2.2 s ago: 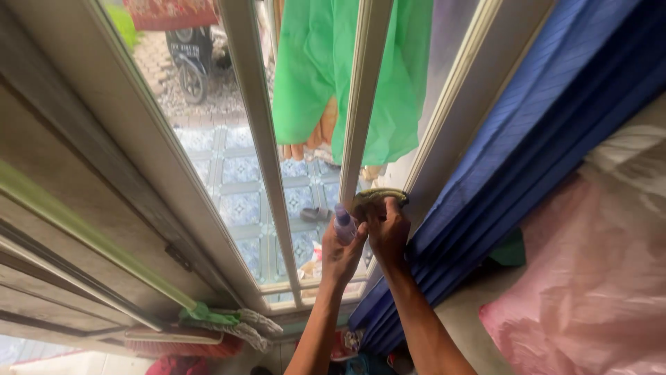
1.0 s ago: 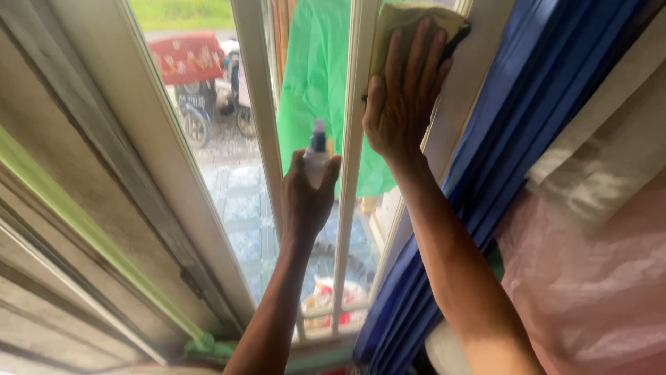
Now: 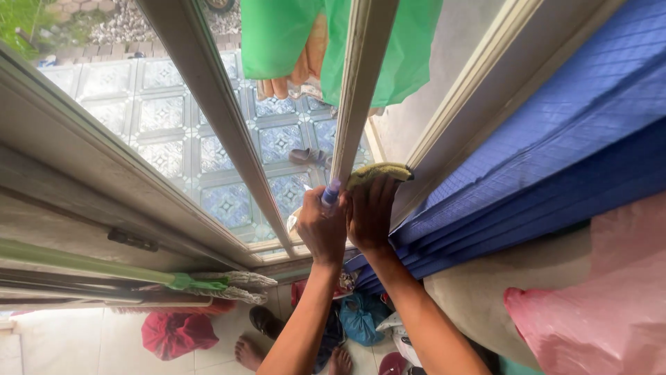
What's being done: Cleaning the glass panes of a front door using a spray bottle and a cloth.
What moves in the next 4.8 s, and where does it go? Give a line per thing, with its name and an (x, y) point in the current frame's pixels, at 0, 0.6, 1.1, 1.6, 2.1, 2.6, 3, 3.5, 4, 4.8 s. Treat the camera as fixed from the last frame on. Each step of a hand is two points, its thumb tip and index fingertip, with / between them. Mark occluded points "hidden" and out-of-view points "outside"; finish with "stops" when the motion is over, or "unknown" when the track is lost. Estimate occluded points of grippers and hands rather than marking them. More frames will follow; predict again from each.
small clear spray bottle: (329, 202) (329, 209) (326, 216) (337, 169) (367, 50) hidden (355, 9) (330, 182) (331, 209) (333, 216)
yellow-green cloth with dark edge: (378, 177) (363, 192) (363, 196) (422, 124) outside hidden outside (397, 136) (376, 185) (380, 188)
left hand: (344, 193)/(326, 193) (338, 200)/(328, 201) (339, 209)/(321, 207) (363, 156)/(326, 155) (454, 33)/(343, 28) unknown
right hand: (345, 198)/(359, 184) (352, 207)/(354, 196) (349, 207)/(356, 198) (381, 163)/(392, 135) (430, 83)/outside unknown

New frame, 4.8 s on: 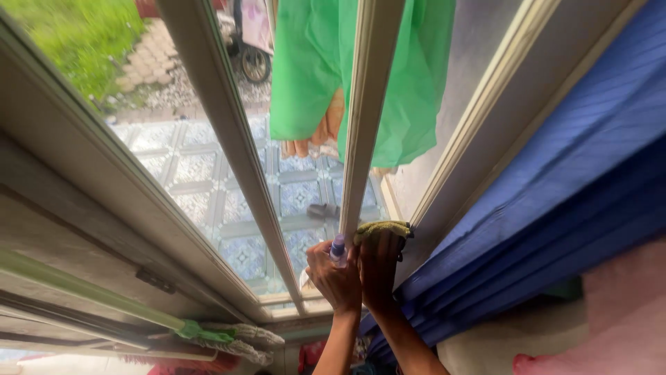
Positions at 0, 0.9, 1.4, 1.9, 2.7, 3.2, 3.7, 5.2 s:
small clear spray bottle: (338, 253) outside outside outside (210, 12) (210, 5) (198, 5) outside
yellow-green cloth with dark edge: (382, 231) outside outside outside outside outside outside (369, 178)
left hand: (353, 244)/(334, 243) outside outside (244, 8)/outside (253, 7)/outside outside (247, 2)/outside outside
right hand: (359, 253)/(366, 235) outside outside outside outside outside outside (362, 177)/(368, 165)

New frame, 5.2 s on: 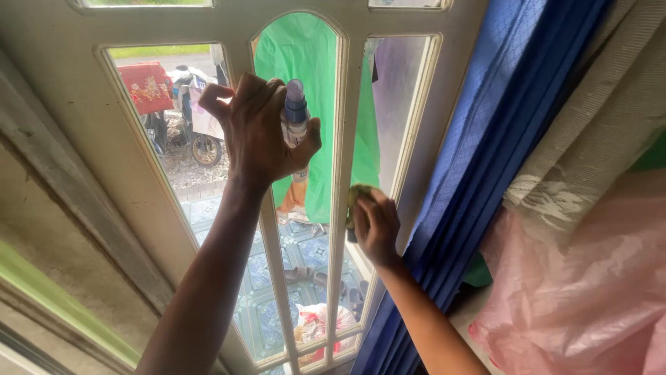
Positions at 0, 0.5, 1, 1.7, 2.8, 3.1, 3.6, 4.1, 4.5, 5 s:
small clear spray bottle: (295, 125) (329, 175) (348, 163) (323, 267) (322, 326) (296, 348) (267, 350) (323, 302) (323, 277) (322, 259)
yellow-green cloth with dark edge: (359, 204) (379, 141) (418, 93) (362, 240) (345, 310) (334, 342) (336, 330) (367, 288) (395, 185) (415, 130)
left hand: (314, 119)/(291, 101) (351, 165)/(327, 172) (366, 154)/(346, 154) (338, 258)/(329, 261) (340, 323)/(335, 312) (316, 343)/(313, 332) (291, 339)/(283, 329) (346, 299)/(336, 289) (345, 271)/(335, 263) (345, 254)/(335, 246)
right hand: (355, 204)/(358, 197) (378, 140)/(379, 120) (424, 91)/(431, 72) (358, 242)/(359, 235) (347, 328)/(346, 314) (364, 329)/(366, 294) (351, 320)/(346, 310) (374, 297)/(376, 283) (389, 203)/(401, 182) (387, 162)/(412, 133)

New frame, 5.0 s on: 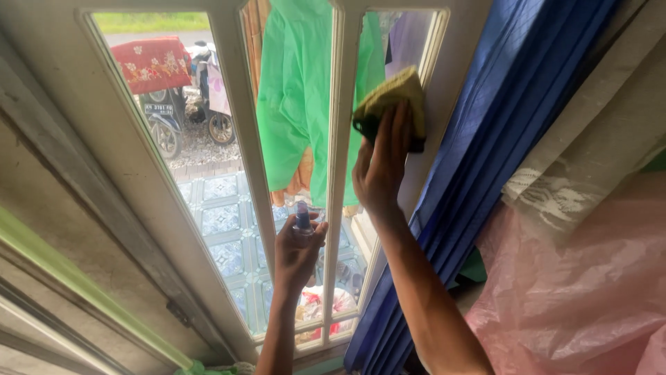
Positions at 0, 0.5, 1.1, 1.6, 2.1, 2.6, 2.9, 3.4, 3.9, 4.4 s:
small clear spray bottle: (303, 229) (299, 205) (315, 231) (294, 278) (287, 283) (293, 322) (272, 324) (288, 263) (313, 180) (282, 147)
yellow-green cloth with dark edge: (393, 106) (376, 90) (355, 215) (348, 257) (341, 268) (326, 312) (310, 311) (377, 209) (381, 131) (376, 72)
left hand: (324, 226)/(317, 218) (319, 200)/(312, 189) (332, 226)/(326, 223) (309, 273)/(302, 271) (306, 275)/(295, 267) (313, 317)/(311, 310) (292, 317)/(285, 303) (309, 253)/(296, 250) (324, 180)/(316, 166) (293, 135)/(288, 128)
right hand: (366, 137)/(390, 109) (369, 121)/(363, 94) (335, 222)/(342, 223) (347, 264)/(344, 263) (351, 269)/(347, 253) (341, 293)/(333, 287) (327, 300)/(322, 294) (374, 220)/(381, 206) (355, 156)/(371, 121) (347, 90)/(375, 50)

